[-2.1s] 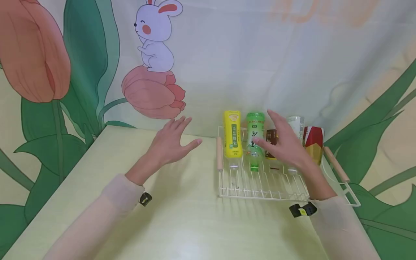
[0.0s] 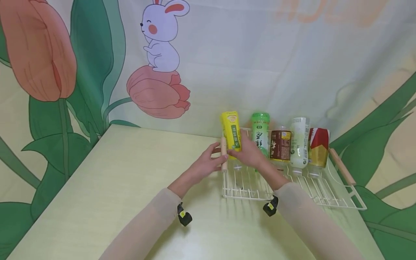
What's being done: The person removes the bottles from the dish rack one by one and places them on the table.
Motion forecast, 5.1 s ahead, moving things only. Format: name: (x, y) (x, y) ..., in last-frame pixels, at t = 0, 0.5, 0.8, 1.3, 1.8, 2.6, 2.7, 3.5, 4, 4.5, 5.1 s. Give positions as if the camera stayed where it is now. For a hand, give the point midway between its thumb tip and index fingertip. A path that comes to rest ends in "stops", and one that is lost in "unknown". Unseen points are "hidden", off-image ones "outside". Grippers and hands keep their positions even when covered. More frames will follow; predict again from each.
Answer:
yellow-label bottle: (233, 136) (234, 134) (233, 132) (221, 145) (220, 149) (220, 152) (220, 152) (195, 124) (140, 102) (121, 116) (121, 127)
left hand: (223, 147) (220, 144) (215, 134) (216, 139) (214, 146) (215, 149) (215, 149) (188, 129) (146, 111) (129, 119) (128, 128)
right hand: (230, 140) (232, 140) (233, 141) (224, 146) (222, 149) (222, 151) (221, 151) (242, 135) (261, 123) (261, 126) (255, 132)

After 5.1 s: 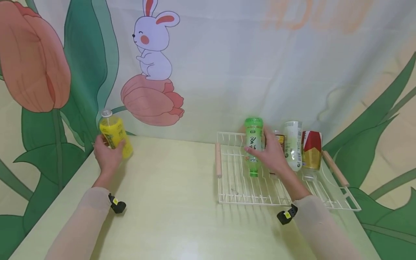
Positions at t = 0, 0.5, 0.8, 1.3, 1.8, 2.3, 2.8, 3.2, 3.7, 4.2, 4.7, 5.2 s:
green bottle: (254, 144) (254, 144) (250, 144) (247, 144) (244, 145) (246, 144) (245, 145) (244, 145) (250, 141) (247, 137) (231, 141) (221, 155)
left hand: (123, 136) (126, 137) (126, 137) (126, 137) (126, 138) (126, 138) (126, 140) (125, 143) (111, 130) (166, 138) (207, 144) (221, 149)
right hand: (249, 136) (250, 138) (249, 139) (248, 140) (249, 143) (247, 145) (246, 147) (247, 146) (250, 144) (246, 142) (238, 147) (226, 156)

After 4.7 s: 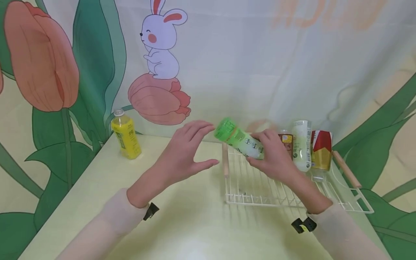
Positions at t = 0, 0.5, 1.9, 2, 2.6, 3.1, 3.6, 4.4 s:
green bottle: (243, 142) (235, 156) (223, 160) (224, 161) (194, 139) (149, 128) (146, 135) (146, 139)
brown-label bottle: (286, 144) (286, 144) (286, 144) (286, 144) (286, 144) (286, 144) (286, 144) (279, 159)
left hand: (215, 144) (229, 149) (218, 158) (219, 158) (189, 142) (154, 130) (151, 137) (151, 140)
right hand: (246, 147) (233, 156) (225, 159) (224, 159) (249, 139) (285, 135) (284, 143) (281, 145)

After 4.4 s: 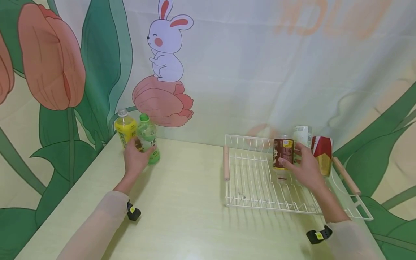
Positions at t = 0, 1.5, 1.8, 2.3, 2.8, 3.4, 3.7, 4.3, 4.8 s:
brown-label bottle: (283, 156) (275, 157) (276, 158) (275, 157) (274, 159) (271, 150) (256, 152) (239, 167) (237, 170)
left hand: (153, 141) (153, 141) (153, 142) (151, 148) (165, 158) (201, 155) (214, 149) (230, 160) (227, 167)
right hand: (281, 149) (273, 155) (273, 157) (271, 159) (271, 158) (263, 152) (252, 155) (235, 165) (232, 168)

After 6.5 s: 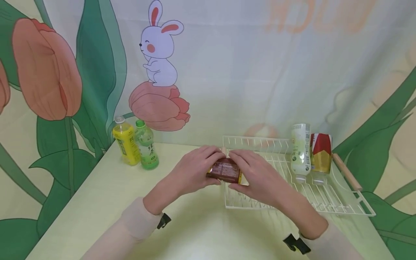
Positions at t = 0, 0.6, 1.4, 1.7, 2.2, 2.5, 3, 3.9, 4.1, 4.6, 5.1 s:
brown-label bottle: (226, 171) (197, 145) (177, 140) (175, 142) (170, 145) (171, 150) (169, 155) (165, 156) stops
white and pale green bottle: (300, 151) (300, 151) (300, 151) (300, 151) (291, 154) (295, 152) (292, 152) (292, 153) (291, 152) (293, 152) (287, 142)
left hand: (222, 167) (198, 146) (181, 139) (180, 142) (176, 145) (175, 150) (173, 156) (168, 155) (167, 156) (167, 158) (161, 150)
right hand: (228, 168) (252, 146) (289, 137) (292, 144) (292, 149) (291, 152) (289, 151) (289, 154) (288, 154) (289, 153) (287, 149)

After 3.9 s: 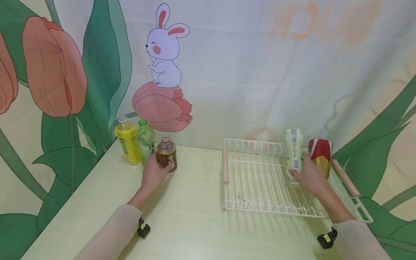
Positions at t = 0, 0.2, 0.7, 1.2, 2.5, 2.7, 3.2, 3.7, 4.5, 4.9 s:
white and pale green bottle: (294, 155) (294, 155) (295, 154) (291, 144) (238, 166) (237, 168) (239, 168) (244, 168) (220, 148) (204, 141)
left hand: (169, 155) (168, 156) (168, 159) (163, 151) (229, 165) (229, 169) (230, 170) (233, 168) (210, 153) (198, 146)
right hand: (288, 158) (288, 158) (289, 157) (287, 152) (244, 169) (242, 172) (240, 171) (242, 170) (286, 146) (305, 142)

